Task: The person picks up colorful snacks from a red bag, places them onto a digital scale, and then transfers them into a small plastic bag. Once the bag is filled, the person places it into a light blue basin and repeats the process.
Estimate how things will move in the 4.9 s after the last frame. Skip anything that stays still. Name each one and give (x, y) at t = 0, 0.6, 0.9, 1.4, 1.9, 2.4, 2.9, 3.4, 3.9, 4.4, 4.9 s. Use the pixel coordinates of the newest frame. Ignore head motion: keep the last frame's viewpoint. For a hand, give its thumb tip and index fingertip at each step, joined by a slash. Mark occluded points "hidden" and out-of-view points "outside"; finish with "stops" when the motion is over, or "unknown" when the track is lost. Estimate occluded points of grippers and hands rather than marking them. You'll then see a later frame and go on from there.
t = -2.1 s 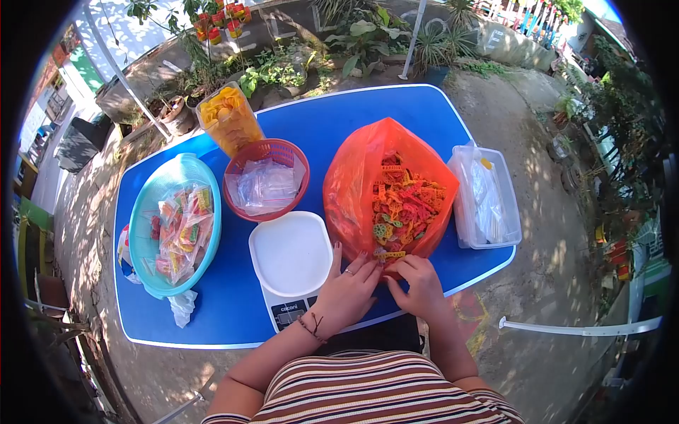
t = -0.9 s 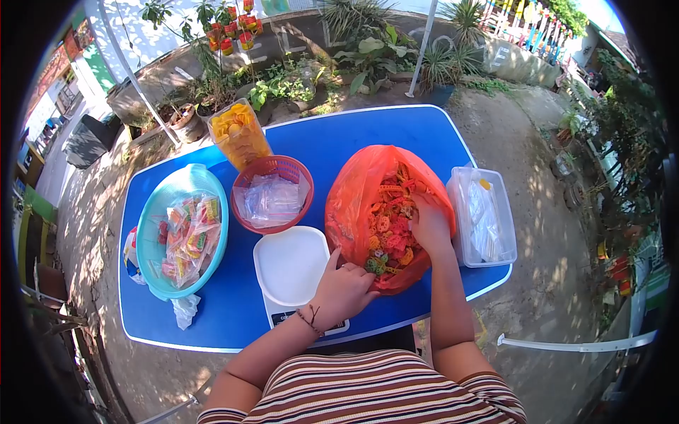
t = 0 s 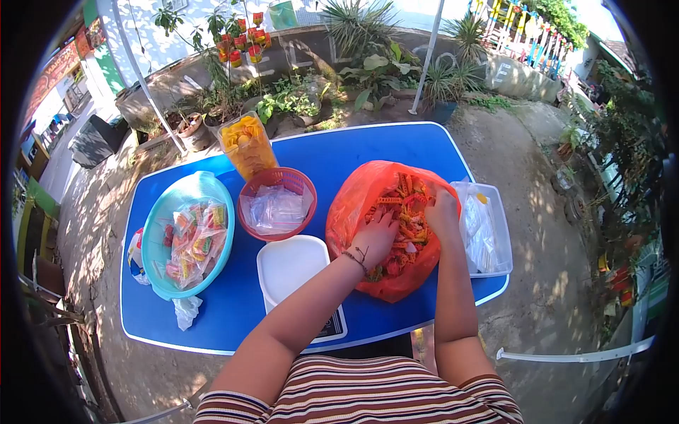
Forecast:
yellow lattice snack stick: hidden hidden hidden hidden hidden hidden (402, 222) (396, 247) (403, 241) (412, 246) (350, 256)
green lattice snack stick: hidden hidden (403, 182) (404, 183) (404, 207) (386, 211) (365, 216) (365, 223) (369, 237) (347, 250) (323, 264)
white lattice snack stick: hidden hidden hidden hidden hidden (373, 245) (372, 246) (377, 224) (380, 242) (360, 254) (338, 267)
left hand: (387, 238)/(395, 221) (388, 237)/(395, 224) (388, 238)/(394, 225) (388, 241)/(394, 226) (376, 236)/(378, 227) (367, 230)/(372, 215) (371, 227)/(367, 223) (375, 229)/(366, 230) (387, 254)/(376, 245) (385, 236)/(381, 231) (347, 277)/(330, 271)
right hand: (431, 203)/(428, 182) (414, 194)/(416, 182) (397, 188)/(405, 174) (397, 189)/(401, 174) (402, 212)/(398, 196) (401, 235)/(391, 222) (409, 234)/(412, 223) (408, 254)/(405, 244) (416, 249)/(415, 240) (420, 251)/(422, 241) (354, 264)/(349, 259)

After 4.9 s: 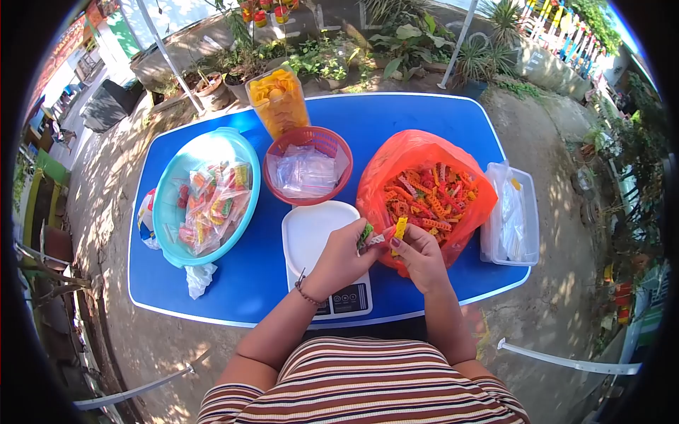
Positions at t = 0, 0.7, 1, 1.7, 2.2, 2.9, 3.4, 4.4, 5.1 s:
yellow lattice snack stick: (400, 231) (310, 232) (299, 238) (268, 242) stops
green lattice snack stick: (364, 236) (315, 246) (307, 252) (295, 250) (295, 250) (295, 250) (295, 250) hidden (307, 268)
white lattice snack stick: (376, 240) hidden hidden (302, 244) stops
red lattice snack stick: hidden (335, 253) (331, 251) (321, 246) (336, 246) (346, 246) (326, 273) (301, 287) (300, 282)
small clear plastic bag: hidden hidden hidden (307, 210) (307, 273) (314, 281) (321, 282) (304, 282) (317, 279)
left hand: (384, 251)/(365, 243) (316, 251)/(313, 228) (312, 255)/(309, 233) (300, 255)/(274, 228) (299, 264)/(314, 257) (319, 276)/(321, 268) (327, 286)/(328, 272) (296, 268)/(306, 263) (317, 277)/(320, 264)
right hand: (393, 238)/(387, 232) (339, 247)/(338, 228) (339, 249)/(333, 231) (330, 237)/(317, 227) (352, 247)/(339, 234) (350, 249)/(357, 225) (332, 273)/(335, 265) (329, 257)/(316, 248) (326, 267)/(326, 259)

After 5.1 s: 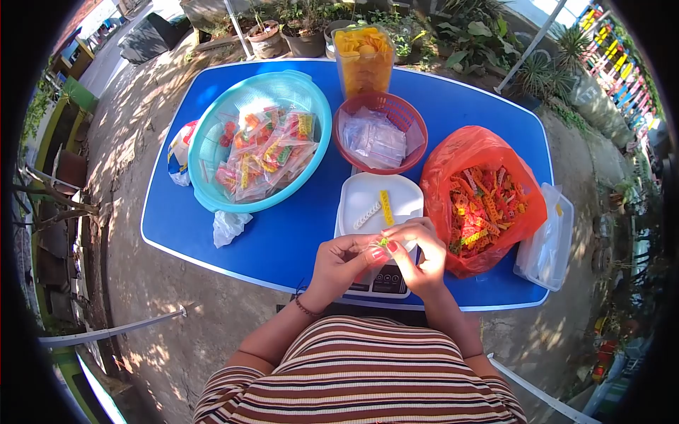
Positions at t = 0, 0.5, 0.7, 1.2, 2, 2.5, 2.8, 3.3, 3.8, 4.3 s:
yellow lattice snack stick: (386, 208) (386, 208) (386, 208) (386, 208) (394, 227) (412, 227) (398, 244) (397, 246) (387, 257) (372, 273)
green lattice snack stick: (383, 243) (346, 248) (345, 252) (350, 256) (360, 263) hidden hidden hidden (372, 282) hidden
white lattice snack stick: (367, 216) (379, 221) (384, 223) (397, 229) hidden hidden hidden hidden hidden hidden
red lattice snack stick: (355, 254) (355, 250) (355, 252) (361, 258) (370, 266) (368, 277) (370, 277) (374, 275) (382, 278) (379, 274)
small clear plastic bag: (373, 254) (352, 242) (352, 246) (379, 254) (365, 259) (371, 265) (379, 260) (379, 261) (379, 268) (380, 260)
left hand: (375, 252)/(379, 239) (337, 226)/(348, 220) (339, 229)/(350, 224) (376, 252)/(376, 242) (361, 240)/(369, 234) (380, 253)/(383, 242) (389, 264)/(385, 251) (379, 254)/(387, 244) (372, 249)/(386, 246) (367, 241)/(383, 238)
right hand: (390, 244)/(392, 236) (378, 244)/(365, 231) (381, 239)/(373, 228) (406, 230)/(412, 210) (399, 234)/(396, 217) (418, 227)/(428, 206) (403, 244)/(413, 224) (405, 245)/(415, 226) (396, 251)/(401, 243) (394, 251)/(398, 245)

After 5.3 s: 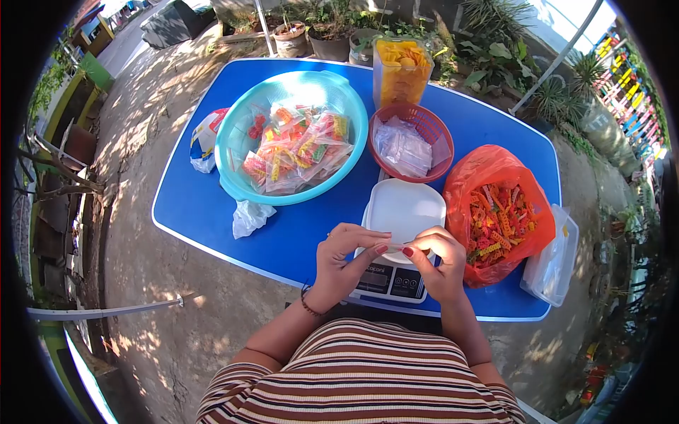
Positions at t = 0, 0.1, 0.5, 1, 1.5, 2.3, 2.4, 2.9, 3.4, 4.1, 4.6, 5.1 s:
yellow lattice snack stick: (326, 212) (318, 206) (288, 182) hidden hidden hidden hidden hidden hidden hidden hidden hidden
red lattice snack stick: (342, 213) (335, 206) (307, 177) hidden hidden hidden hidden hidden hidden hidden hidden hidden
small clear plastic bag: (395, 247) (382, 240) (297, 183) (250, 161) stops
red lattice snack stick: hidden hidden hidden hidden hidden hidden hidden hidden hidden (514, 212) (432, 220) (403, 215)
yellow lattice snack stick: hidden hidden hidden hidden hidden hidden hidden hidden (497, 246) (505, 249) (477, 247) (418, 227)
orange lattice snack stick: hidden hidden hidden hidden hidden hidden hidden hidden hidden hidden (477, 265) (430, 234)
left hand: (381, 245)/(384, 240) (365, 239)/(367, 233) (300, 212)/(300, 197) (265, 198)/(255, 170) (318, 222)/(320, 190) (477, 251)/(490, 241) (480, 240)/(492, 233) (491, 220)/(497, 217) (495, 208)/(497, 207) (507, 215)/(509, 214) (424, 228)/(425, 217) (393, 225)/(398, 210)
right hand: (408, 248)/(408, 246) (398, 245)/(395, 242) (332, 209)/(321, 192) (281, 194)/(271, 172) (336, 218)/(326, 197) (503, 254)/(506, 236) (504, 252)/(506, 237) (496, 261)/(502, 246) (491, 255)/(500, 243) (495, 253)/(504, 243) (468, 248)/(475, 244) (420, 234)/(425, 212)

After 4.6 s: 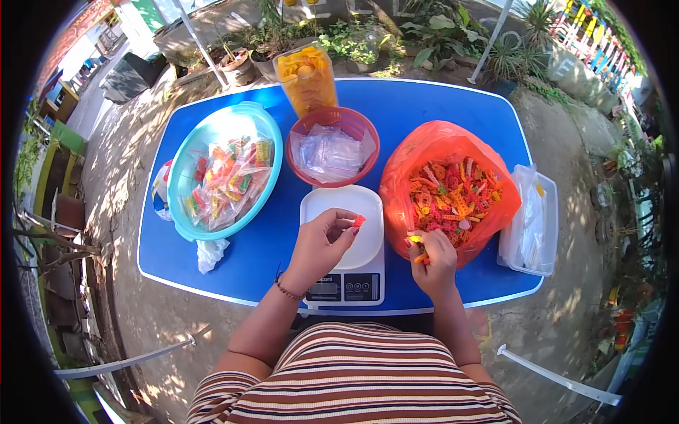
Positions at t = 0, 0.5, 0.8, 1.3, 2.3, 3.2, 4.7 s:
red lattice snack stick: (359, 222) (328, 223) (329, 223) (327, 235) (327, 235) (327, 235) hidden
yellow lattice snack stick: (414, 240) (342, 233) (346, 235) (351, 240) (351, 240) (351, 240) hidden
orange lattice snack stick: hidden (317, 235) (300, 229) (290, 225) stops
orange lattice snack stick: (421, 258) (360, 236) (353, 229) (336, 236) (336, 236) (341, 237) (320, 283)
small clear plastic bag: hidden hidden hidden hidden hidden (300, 266) (323, 273)
left hand: (353, 231)/(354, 220) (323, 235)/(326, 219) (326, 235)/(327, 215) (313, 236)/(316, 219) (303, 222)/(304, 209) (298, 251)/(310, 240) (319, 258)/(336, 253)
right hand: (409, 241)/(415, 236) (351, 238)/(352, 215) (360, 234)/(354, 211) (372, 237)/(366, 224) (346, 199)/(342, 171) (360, 238)/(354, 230) (342, 269)/(340, 259)

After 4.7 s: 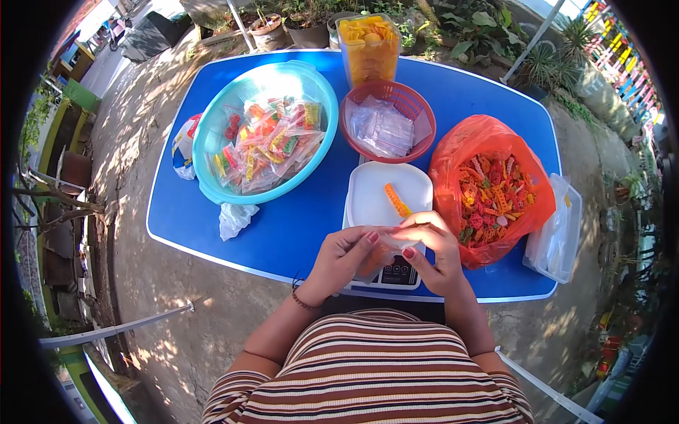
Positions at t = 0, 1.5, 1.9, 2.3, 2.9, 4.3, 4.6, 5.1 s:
yellow lattice snack stick: hidden (412, 218) (409, 208) (396, 233) (383, 242) hidden hidden hidden
orange lattice snack stick: (397, 200) (397, 200) (397, 200) (397, 200) (397, 200) (380, 233) (379, 230) (376, 238)
left hand: (374, 236)/(389, 232) (365, 232)/(373, 226) (368, 238)/(373, 233) (385, 252)/(385, 240) (380, 251)/(383, 238) (368, 240)/(381, 235) (364, 232)/(378, 226) (369, 233)/(383, 231)
right hand: (400, 250)/(399, 239) (410, 222)/(411, 211) (415, 216)/(416, 206) (398, 238)/(409, 217) (391, 244)/(390, 231) (400, 230)/(398, 223) (401, 232)/(400, 221) (394, 232)/(398, 228)

